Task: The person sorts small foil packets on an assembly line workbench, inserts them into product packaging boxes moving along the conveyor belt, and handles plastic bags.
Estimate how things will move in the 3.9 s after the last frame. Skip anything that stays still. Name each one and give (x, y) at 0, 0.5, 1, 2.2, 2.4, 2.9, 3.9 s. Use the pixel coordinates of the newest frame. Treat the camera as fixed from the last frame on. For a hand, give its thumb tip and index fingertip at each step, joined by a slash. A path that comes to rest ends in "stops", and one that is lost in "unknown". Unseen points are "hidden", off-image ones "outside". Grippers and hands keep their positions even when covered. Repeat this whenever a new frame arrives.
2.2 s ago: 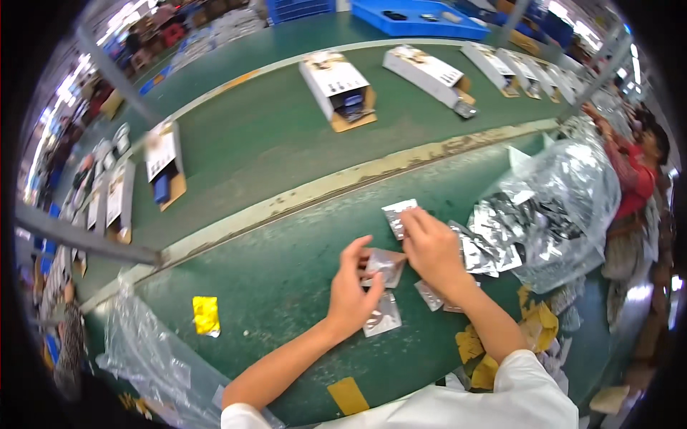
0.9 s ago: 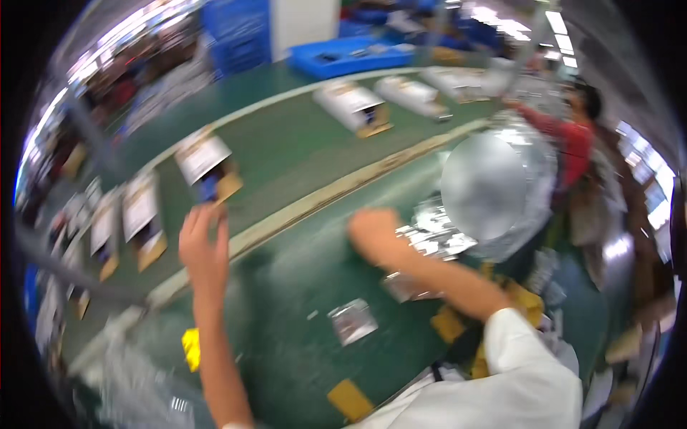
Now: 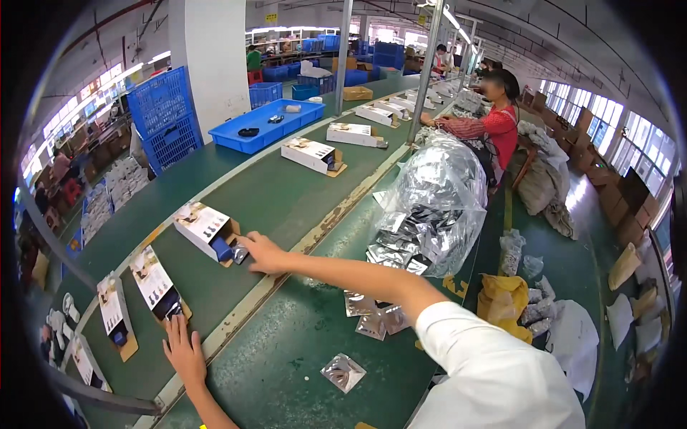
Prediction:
silver foil packet: (174, 311) (185, 300) (169, 311) (232, 261) (232, 261) (232, 261) hidden
silver foil packet: (239, 253) (287, 207) stops
silver foil packet: (342, 372) (342, 372) (342, 372) (308, 395) (306, 418) outside (223, 217)
silver foil packet: hidden hidden hidden (308, 363) (275, 413) (173, 305) (158, 280)
left hand: (187, 334)/(174, 318) (185, 361)/(171, 341) (208, 324)/(193, 309) (283, 424)/(265, 403) (280, 427)/(252, 395) outside outside/(232, 413)
right hand: (235, 264)/(228, 246) (365, 323)/(365, 294) (323, 369)/(313, 341) (310, 405)/(297, 399) (300, 403)/(289, 403) (193, 291)/(194, 290) (265, 427)/(241, 425)

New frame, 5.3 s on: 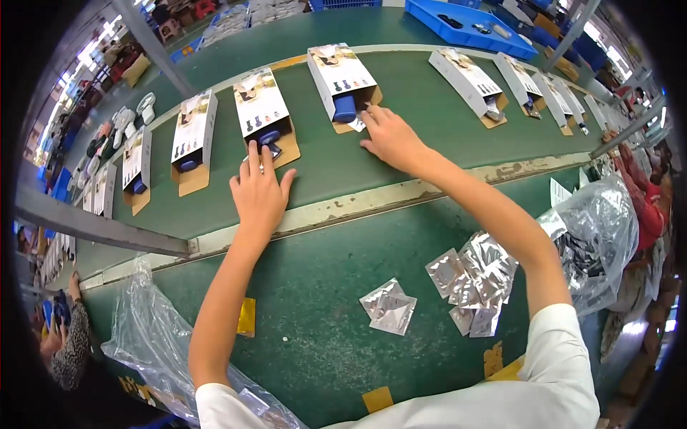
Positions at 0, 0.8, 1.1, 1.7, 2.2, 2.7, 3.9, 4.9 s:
silver foil packet: (359, 122) (445, 123) (445, 123) (445, 123) (445, 123) (445, 123) (445, 123) hidden
silver foil packet: (270, 152) (357, 150) (357, 150) (357, 150) (357, 150) (357, 150) (357, 150) hidden
silver foil packet: (444, 270) (446, 266) (427, 291) (266, 157) (257, 163) (221, 185) (221, 185) hidden
silver foil packet: (393, 313) (376, 306) (358, 308) (191, 186) (176, 193) (176, 193) (176, 193) hidden
silver foil packet: (379, 297) (379, 297) (379, 297) (379, 297) (379, 297) (240, 324) (135, 263) (94, 247)
silver foil packet: hidden hidden hidden hidden hidden hidden (100, 341) (70, 300)
left hand: (287, 171)/(271, 158) (374, 327)/(371, 291) (349, 319)/(357, 306) (193, 192)/(193, 182) (219, 192)/(211, 166) (233, 339)/(229, 309) (167, 281)/(165, 283) (181, 306)/(176, 291)
right hand: (361, 139)/(359, 127) (455, 278)/(443, 257) (446, 277)/(442, 271) (289, 152)/(286, 148) (307, 169)/(290, 147) (322, 308)/(318, 256) (224, 304)/(219, 295) (225, 328)/(203, 282)

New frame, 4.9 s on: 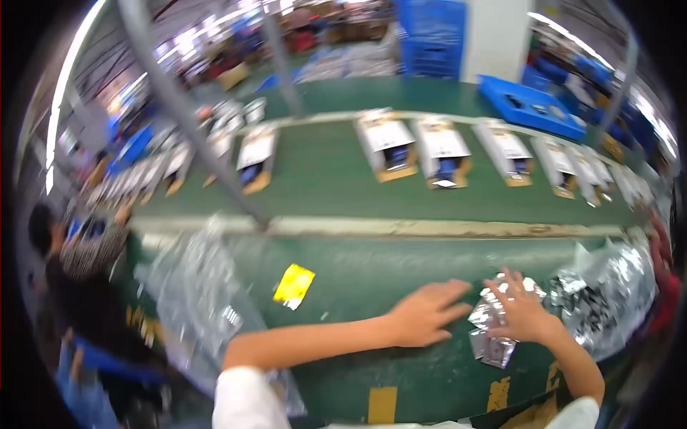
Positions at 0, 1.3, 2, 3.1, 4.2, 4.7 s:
silver foil packet: hidden (373, 289) (270, 210) hidden (319, 170) (319, 170)
silver foil packet: hidden (409, 281) (296, 212) (301, 210) stops
silver foil packet: hidden hidden hidden hidden (353, 266) (328, 258)
left hand: (409, 311)/(421, 286) (387, 297)/(382, 286) (263, 223)/(262, 221) (394, 339)/(398, 305) (339, 324)/(335, 307) (341, 335)/(338, 311)
right hand: (471, 326)/(465, 273) (438, 296)/(426, 257) (330, 207)/(321, 203) (425, 318)/(412, 291) (408, 279)/(399, 271) (367, 252)/(369, 250)

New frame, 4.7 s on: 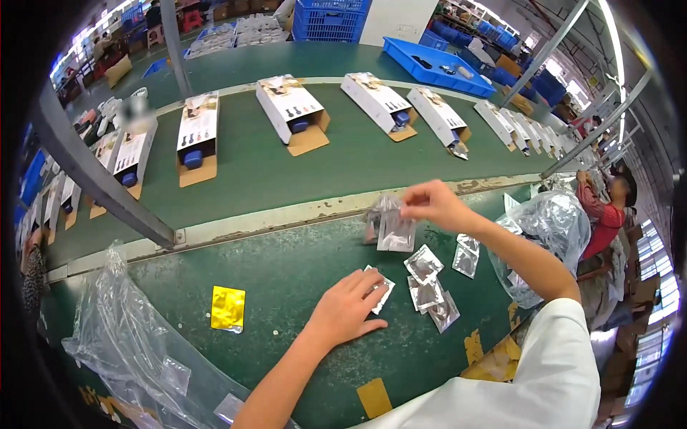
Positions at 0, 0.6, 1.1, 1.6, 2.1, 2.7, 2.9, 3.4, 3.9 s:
silver foil packet: (396, 230) (334, 129) (398, 126) (490, 133) (490, 133) (490, 133) hidden hidden hidden
silver foil packet: (377, 290) (334, 245) (299, 155) (327, 142) (399, 136) stops
silver foil packet: (378, 220) (343, 189) (343, 189) (365, 210) (466, 214) (319, 142) (308, 138) (356, 146) (334, 142)
silver foil packet: (423, 264) (423, 264) (423, 264) (423, 264) (433, 257) (322, 198) (257, 151) (271, 155) (271, 155)
silver foil packet: (425, 292) (425, 292) (425, 292) (425, 292) (425, 292) (425, 292) (425, 292) (425, 292) (372, 295)
left hand: (380, 318)/(380, 290) (340, 276)/(335, 277) (274, 182)/(271, 176) (326, 153)/(321, 154) (394, 216)/(399, 204) (344, 235)/(351, 220) (246, 172)/(248, 162) (293, 227)/(292, 207) (357, 313)/(350, 294)
right hand: (406, 222)/(405, 221) (352, 134)/(353, 132) (372, 143)/(371, 139) (381, 220)/(371, 203) (457, 224)/(452, 208) (327, 148)/(320, 142) (317, 143)/(311, 133) (353, 150)/(353, 150) (356, 150)/(358, 150)

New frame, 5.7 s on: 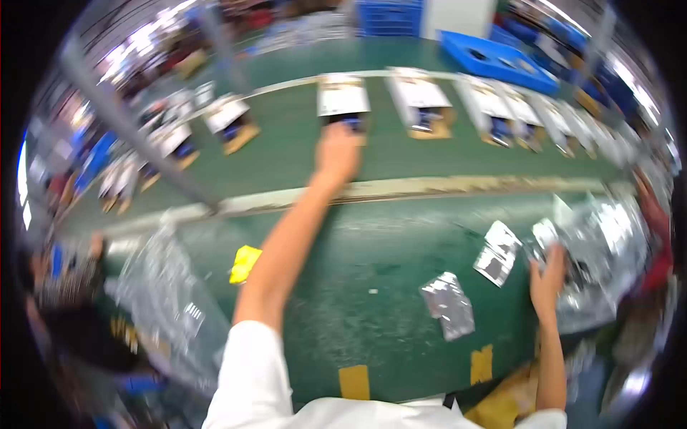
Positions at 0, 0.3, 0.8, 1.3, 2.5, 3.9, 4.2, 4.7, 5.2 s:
silver foil packet: (442, 294) (399, 280) (369, 270) (381, 267) (275, 151) hidden hidden hidden hidden
silver foil packet: hidden hidden hidden hidden hidden (180, 240) (158, 216) (190, 208) (198, 187)
silver foil packet: hidden hidden hidden hidden hidden (303, 233) (296, 233) (242, 152) (272, 127)
left hand: (298, 144)/(293, 138) (426, 285)/(441, 243) (374, 306)/(383, 273) (340, 276)/(340, 268) (249, 213)/(248, 182) (184, 244)/(172, 218) (159, 225)/(154, 218) (185, 216)/(181, 204) (232, 236)/(223, 226)
right hand: (526, 239)/(545, 216) (513, 247)/(518, 220) (429, 262)/(425, 232) (368, 263)/(370, 231) (305, 169)/(294, 140) (319, 229)/(301, 208) (326, 246)/(294, 218) (265, 152)/(253, 144) (297, 150)/(281, 131)

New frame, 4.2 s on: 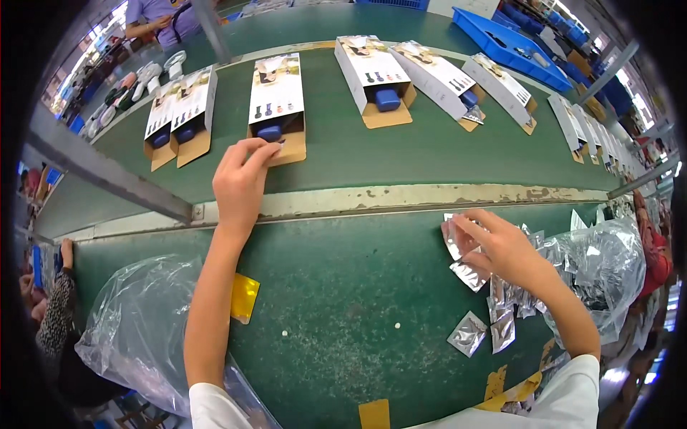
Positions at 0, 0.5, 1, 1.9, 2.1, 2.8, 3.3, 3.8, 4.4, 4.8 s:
clear plastic bag, nearly empty: (145, 327) (145, 327) (145, 327) (145, 327) (145, 327) (145, 327) (145, 327) (98, 289) (95, 269) (100, 260)
silver foil packet: (273, 145) (317, 150) (345, 133) stops
silver foil packet: (457, 233) (411, 121) (438, 109) (438, 109) (438, 109) (438, 109) (438, 109) hidden hidden hidden
silver foil packet: hidden (452, 226) (452, 226) (312, 238) (255, 203) (227, 126) (189, 138) (189, 138) hidden hidden
silver foil packet: (470, 273) (470, 273) (470, 273) (380, 279) (362, 287) (252, 127) (190, 143) (190, 143) hidden hidden
left hand: (270, 157)/(270, 145) (307, 158)/(311, 142) (397, 212)/(396, 199) (291, 266)/(292, 254) (247, 233)/(245, 229) (223, 138)/(219, 137) (179, 366)/(173, 352) (97, 311)/(81, 281) (95, 259)/(91, 254) (97, 249)/(95, 243)
right hand: (474, 253)/(463, 218) (435, 134)/(428, 119) (445, 142)/(438, 115) (349, 285)/(335, 243) (355, 290)/(344, 265) (272, 139)/(268, 128) (143, 282)/(122, 264) (108, 264)/(106, 260) (104, 285)/(97, 267) (115, 292)/(108, 270)

